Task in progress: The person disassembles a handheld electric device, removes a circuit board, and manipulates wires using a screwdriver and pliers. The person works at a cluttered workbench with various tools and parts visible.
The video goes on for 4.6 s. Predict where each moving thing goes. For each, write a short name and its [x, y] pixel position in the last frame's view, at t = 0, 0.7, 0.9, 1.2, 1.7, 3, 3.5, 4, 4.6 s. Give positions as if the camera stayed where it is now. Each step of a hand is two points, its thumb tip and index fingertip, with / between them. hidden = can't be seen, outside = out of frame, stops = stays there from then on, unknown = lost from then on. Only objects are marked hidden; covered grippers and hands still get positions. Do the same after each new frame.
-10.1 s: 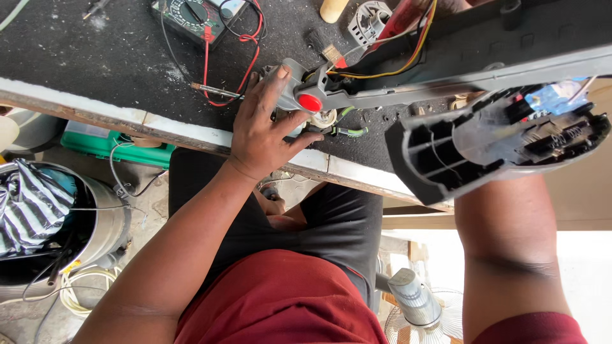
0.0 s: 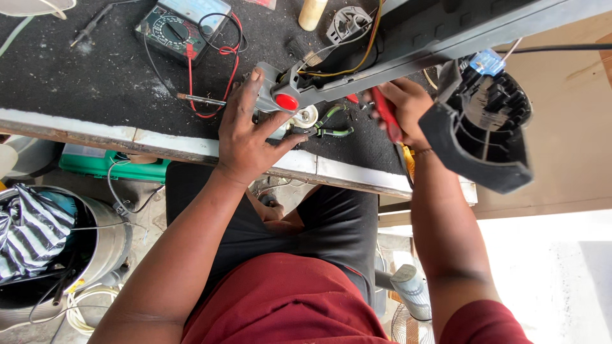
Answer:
grey fan neck housing with red button and motor: [440, 48] [433, 51] [437, 52] [436, 61] [445, 42] [365, 106] [357, 124] [348, 133] [348, 138]
black control panel cover with blue circuit board: [483, 119] [491, 134] [492, 136] [501, 148] [545, 115] [388, 164] [363, 160] [383, 141] [392, 134]
red-handled tool: [386, 115] [437, 119] stops
left hand: [308, 130]/[296, 110] [281, 120]/[287, 117] [266, 118]/[275, 119] [292, 136]/[241, 53] [306, 112]/[281, 74] [256, 87]/[258, 74] [245, 113]/[262, 87] [260, 132]/[263, 73] [271, 134]/[267, 90]
right hand: [376, 88]/[372, 84] [389, 136]/[388, 109] [360, 147]/[369, 98] [343, 112]/[345, 69] [378, 110]/[381, 66] [401, 163]/[411, 139] [370, 166]/[392, 174] [375, 174]/[378, 176] [385, 175]/[389, 172]

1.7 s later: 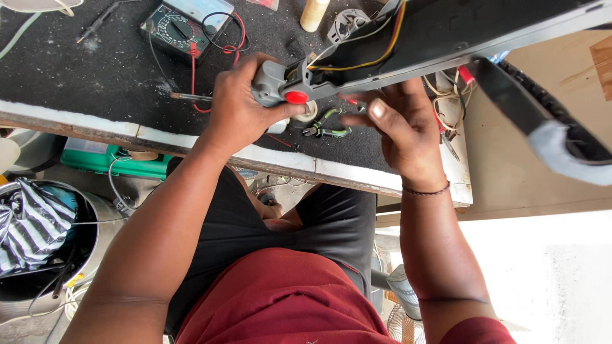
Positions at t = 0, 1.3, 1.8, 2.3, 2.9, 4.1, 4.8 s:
grey fan neck housing with red button and motor: [440, 43] [363, 104] [355, 122] [346, 131] [346, 136] [341, 129] [337, 136]
black control panel cover with blue circuit board: [535, 115] [386, 162] [362, 158] [381, 139] [390, 133] [396, 121] [396, 121]
left hand: [305, 109]/[281, 71] [257, 84]/[259, 71] [246, 110]/[262, 85] [260, 129]/[264, 70] [271, 131]/[268, 87] [272, 129]/[266, 99] [277, 136]/[253, 72]
right hand: [374, 107]/[379, 65] [398, 161]/[408, 138] [368, 164]/[389, 172] [372, 171]/[375, 174] [383, 173]/[386, 170] [356, 147]/[358, 141] [357, 146]/[365, 149]

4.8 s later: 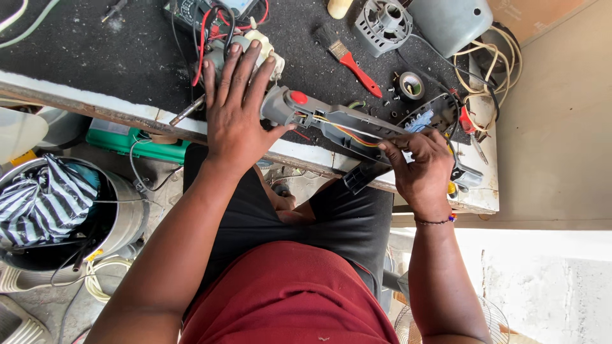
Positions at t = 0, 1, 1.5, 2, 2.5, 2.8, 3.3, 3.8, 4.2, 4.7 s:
left hand: [296, 129]/[275, 60] [252, 86]/[275, 99] [269, 97]/[270, 103] [268, 93]/[273, 98] [267, 92]/[273, 95] [255, 94]/[263, 94] [261, 89]/[266, 89] [262, 88]/[268, 89] [260, 89]/[269, 94] [256, 85]/[276, 91]
right hand: [380, 143]/[387, 147] [380, 147]/[388, 148] [336, 159]/[351, 120] [312, 126]/[318, 113] [314, 121]/[316, 117] [316, 119]/[317, 116] [317, 123]/[316, 119] [319, 122]/[317, 119] [321, 121]/[318, 122] [322, 118]/[321, 115]

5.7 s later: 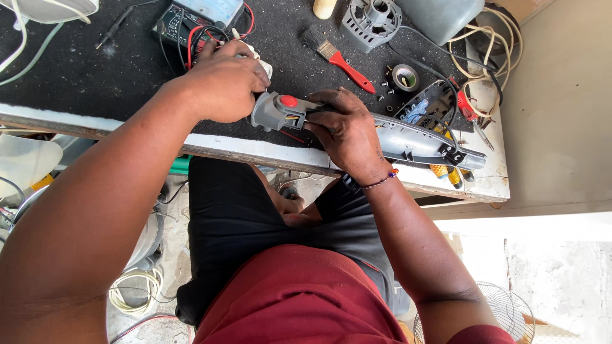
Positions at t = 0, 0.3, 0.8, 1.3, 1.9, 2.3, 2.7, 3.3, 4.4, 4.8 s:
right hand: [302, 123]/[307, 121] [303, 122]/[309, 122] [307, 123]/[309, 122] [308, 121]/[311, 122] [309, 123]/[312, 126] [310, 123]/[318, 127] [311, 123]/[318, 126] [309, 126]/[311, 123] stops

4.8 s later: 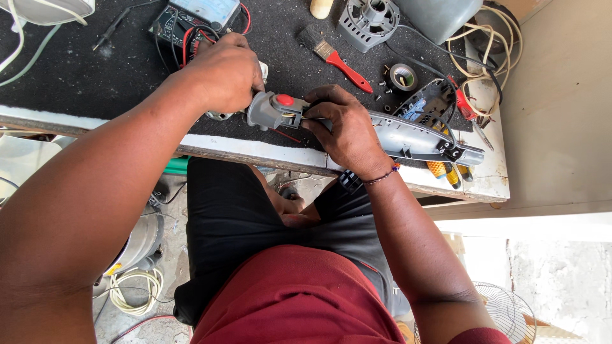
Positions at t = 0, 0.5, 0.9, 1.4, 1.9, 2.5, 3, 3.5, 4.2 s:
left hand: [237, 96]/[263, 101] [248, 96]/[259, 99] [253, 94]/[259, 97] [248, 95]/[259, 100] [250, 96]/[259, 98] [249, 99]/[247, 99] [257, 93]/[263, 83] [288, 114]/[292, 107] [289, 116]/[293, 101]
right hand: [303, 122]/[305, 120] [303, 122]/[306, 121] [304, 122]/[305, 120] [303, 121]/[304, 119] [307, 121]/[308, 121] [317, 120]/[320, 120] [306, 122]/[317, 122] [306, 121]/[315, 121] [307, 123]/[313, 122]

